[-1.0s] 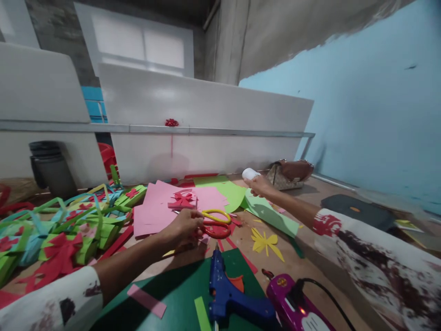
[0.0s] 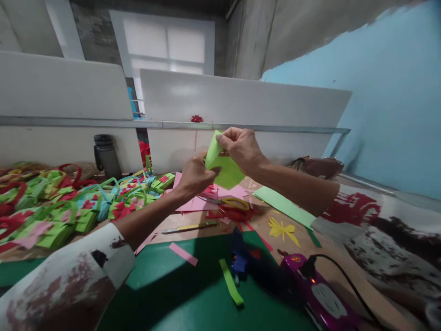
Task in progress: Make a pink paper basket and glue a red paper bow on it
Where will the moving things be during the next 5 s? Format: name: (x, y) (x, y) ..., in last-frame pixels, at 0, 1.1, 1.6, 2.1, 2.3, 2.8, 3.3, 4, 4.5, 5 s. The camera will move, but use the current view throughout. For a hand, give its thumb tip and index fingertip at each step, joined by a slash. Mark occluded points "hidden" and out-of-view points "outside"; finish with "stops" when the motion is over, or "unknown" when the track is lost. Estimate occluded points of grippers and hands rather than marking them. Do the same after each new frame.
lime green paper sheet: (224, 165) hidden (168, 258) (186, 242) (185, 238) (184, 301) (183, 310) (189, 281) (184, 330) (181, 323)
blue hot glue gun: (252, 264) (240, 239) (246, 247) (251, 244) stops
right hand: (215, 135)/(220, 143) (239, 270)/(236, 254) (237, 260)/(240, 243) (223, 263)/(222, 220) (220, 257)/(229, 208) outside outside outside outside outside

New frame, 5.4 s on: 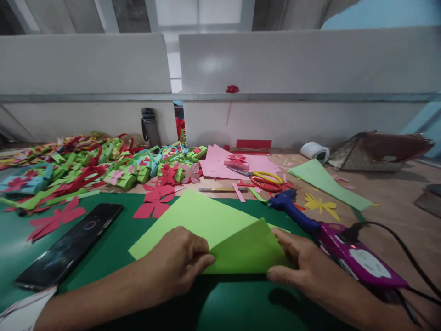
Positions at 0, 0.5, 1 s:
left hand: (211, 260)/(189, 270) (220, 249)/(201, 254) (209, 234)/(198, 233)
right hand: (268, 270)/(249, 238) (263, 259)/(244, 231) (268, 243)/(260, 214)

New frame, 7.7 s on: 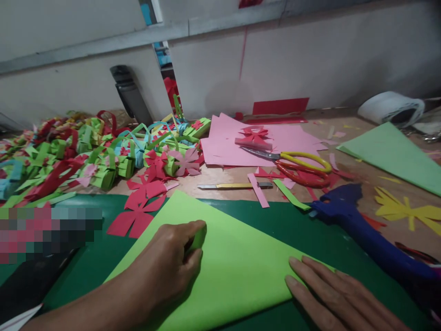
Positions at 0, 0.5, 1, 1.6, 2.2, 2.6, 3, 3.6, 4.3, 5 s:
lime green paper sheet: (220, 267) (225, 267) (230, 258) (198, 253) (193, 259) (187, 264) (190, 270) (184, 275) (175, 263) (182, 273)

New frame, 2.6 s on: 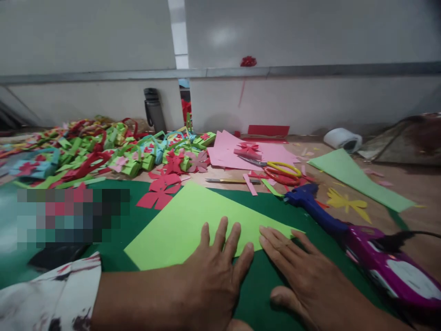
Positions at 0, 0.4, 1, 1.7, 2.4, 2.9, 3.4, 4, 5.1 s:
lime green paper sheet: (200, 225) (203, 227) (201, 226) (192, 223) (199, 224) (210, 218) (216, 223) (211, 224) (205, 225)
left hand: outside/(255, 248) outside/(196, 268) outside/(220, 267) outside/(237, 260) outside/(235, 264) outside/(249, 268) (181, 305)/(188, 268) (181, 299)/(186, 259) outside/(231, 272)
right hand: (263, 283)/(257, 242) (264, 282)/(255, 240) (252, 291)/(255, 245) (278, 275)/(262, 248) (316, 260)/(310, 241) (253, 247)/(265, 258) (252, 250)/(262, 260) (244, 247)/(256, 259) (264, 266)/(284, 269)

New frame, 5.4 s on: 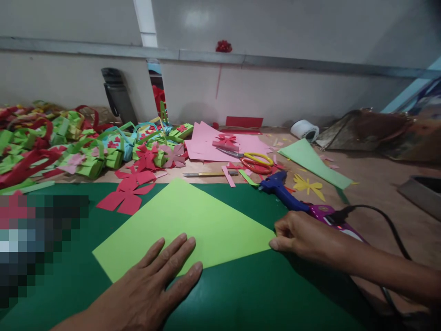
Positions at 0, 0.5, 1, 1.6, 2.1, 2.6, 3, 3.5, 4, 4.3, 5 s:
lime green paper sheet: (187, 225) (184, 230) (186, 233) (189, 235) (184, 236) (171, 107) (188, 261) (200, 266) (194, 253) (187, 238) (197, 215)
left hand: outside/(204, 267) outside/(164, 289) outside/(139, 296) outside/(136, 295) (119, 323)/(134, 295) (96, 220)/(64, 174) (117, 215)/(129, 211) (194, 245)/(207, 213) (148, 248)/(173, 239) outside/(137, 268) (131, 265)/(140, 254)
right hand: (271, 243)/(294, 248) (285, 241)/(300, 247) (300, 239)/(307, 248) (205, 202)/(206, 190) (202, 202)/(207, 194) (209, 153)/(214, 154) (231, 242)/(235, 253) (241, 256)/(217, 255) (236, 253)/(221, 251) (236, 244)/(223, 238) (229, 224)/(224, 225)

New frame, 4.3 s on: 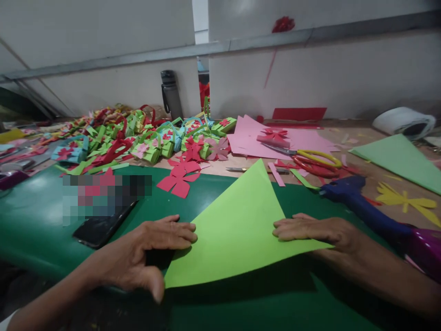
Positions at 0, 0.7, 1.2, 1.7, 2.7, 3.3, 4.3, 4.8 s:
lime green paper sheet: (238, 230) (247, 211) (240, 205) (240, 207) (237, 207) (237, 207) (239, 208) (243, 206)
left hand: (165, 302)/(195, 244) (188, 241)/(193, 234) (200, 213)/(202, 202) (200, 213)/(199, 192) (200, 215)/(200, 192) (201, 216)/(198, 199) (199, 217)/(196, 202) unknown
right hand: (296, 251)/(276, 241) (284, 227)/(276, 227) (276, 217)/(274, 190) (273, 211)/(276, 186) (277, 214)/(276, 186) (281, 219)/(274, 192) (282, 223)/(276, 192) (279, 220)/(276, 191)

